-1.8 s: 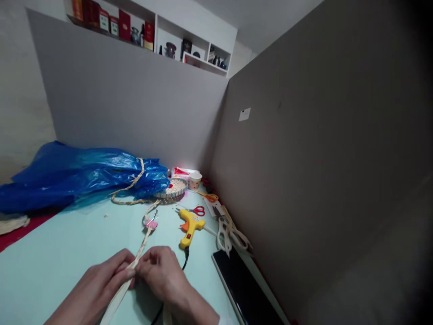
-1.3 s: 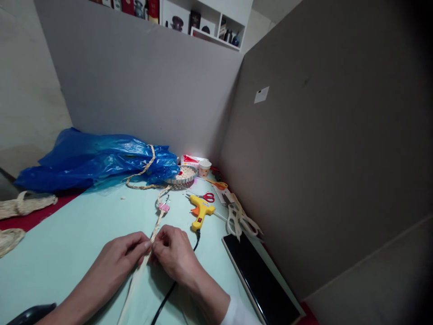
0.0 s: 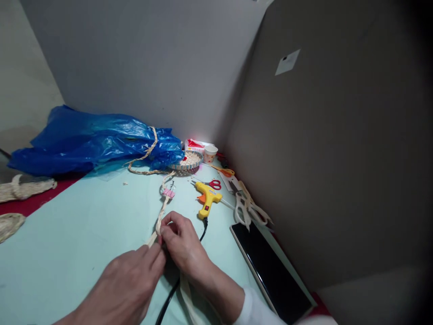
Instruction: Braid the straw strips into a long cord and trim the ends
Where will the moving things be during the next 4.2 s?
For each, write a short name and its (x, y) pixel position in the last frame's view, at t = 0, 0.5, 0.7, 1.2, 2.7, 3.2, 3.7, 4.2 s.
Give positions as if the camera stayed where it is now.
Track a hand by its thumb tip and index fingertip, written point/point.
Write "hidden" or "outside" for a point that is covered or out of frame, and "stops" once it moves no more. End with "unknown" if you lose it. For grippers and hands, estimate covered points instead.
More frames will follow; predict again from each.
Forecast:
left hand: (148, 271)/(163, 266) (165, 234)/(163, 234) (168, 223)/(157, 235) (162, 233)/(161, 237) (164, 229)/(158, 232) (163, 226)/(160, 232) (160, 226)/(161, 231) unknown
right hand: (164, 231)/(161, 233) (168, 227)/(164, 235) (168, 227)/(165, 236) (165, 229)/(161, 237) (150, 245)/(152, 243) (154, 228)/(156, 245) (159, 231)/(152, 251) (160, 234)/(163, 257)

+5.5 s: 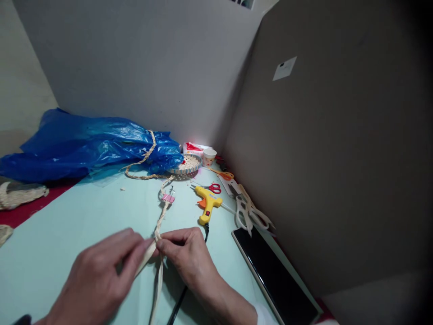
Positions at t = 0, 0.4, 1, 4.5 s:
left hand: (149, 243)/(146, 258) (164, 243)/(162, 246) (165, 246)/(155, 253) unknown
right hand: (157, 243)/(144, 256) (158, 245)/(143, 257) (163, 251)/(158, 264) (161, 241)/(155, 240)

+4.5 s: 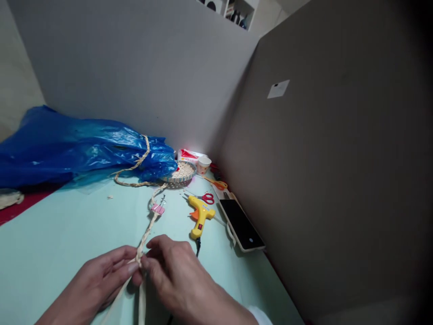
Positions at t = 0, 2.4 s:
right hand: (150, 261)/(143, 259) (144, 265)/(132, 277)

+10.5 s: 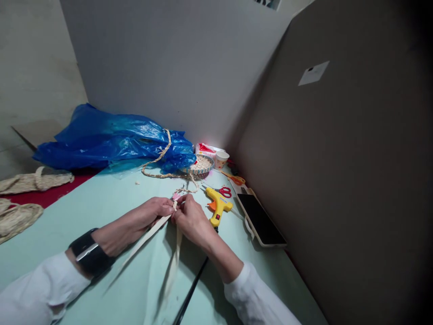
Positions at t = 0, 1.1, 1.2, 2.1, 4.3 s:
left hand: (179, 215)/(175, 213) (178, 208)/(172, 217) (177, 206)/(171, 215) (169, 232)/(183, 227) (178, 215)/(174, 217)
right hand: (176, 211)/(176, 206) (174, 208)/(178, 222) (174, 208)/(178, 222) (178, 210)/(177, 219) (164, 223)/(163, 230)

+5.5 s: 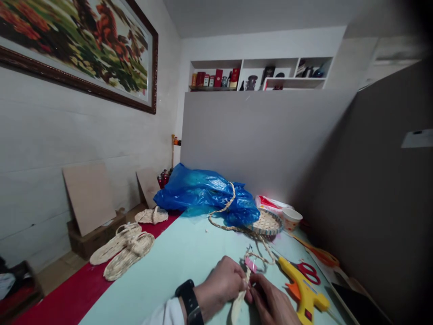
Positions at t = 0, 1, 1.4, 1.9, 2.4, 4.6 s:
right hand: (250, 287)/(245, 286) (251, 286)/(245, 288) (251, 289)/(247, 292) (256, 288)/(251, 292) (252, 285)/(249, 300) (252, 289)/(254, 307)

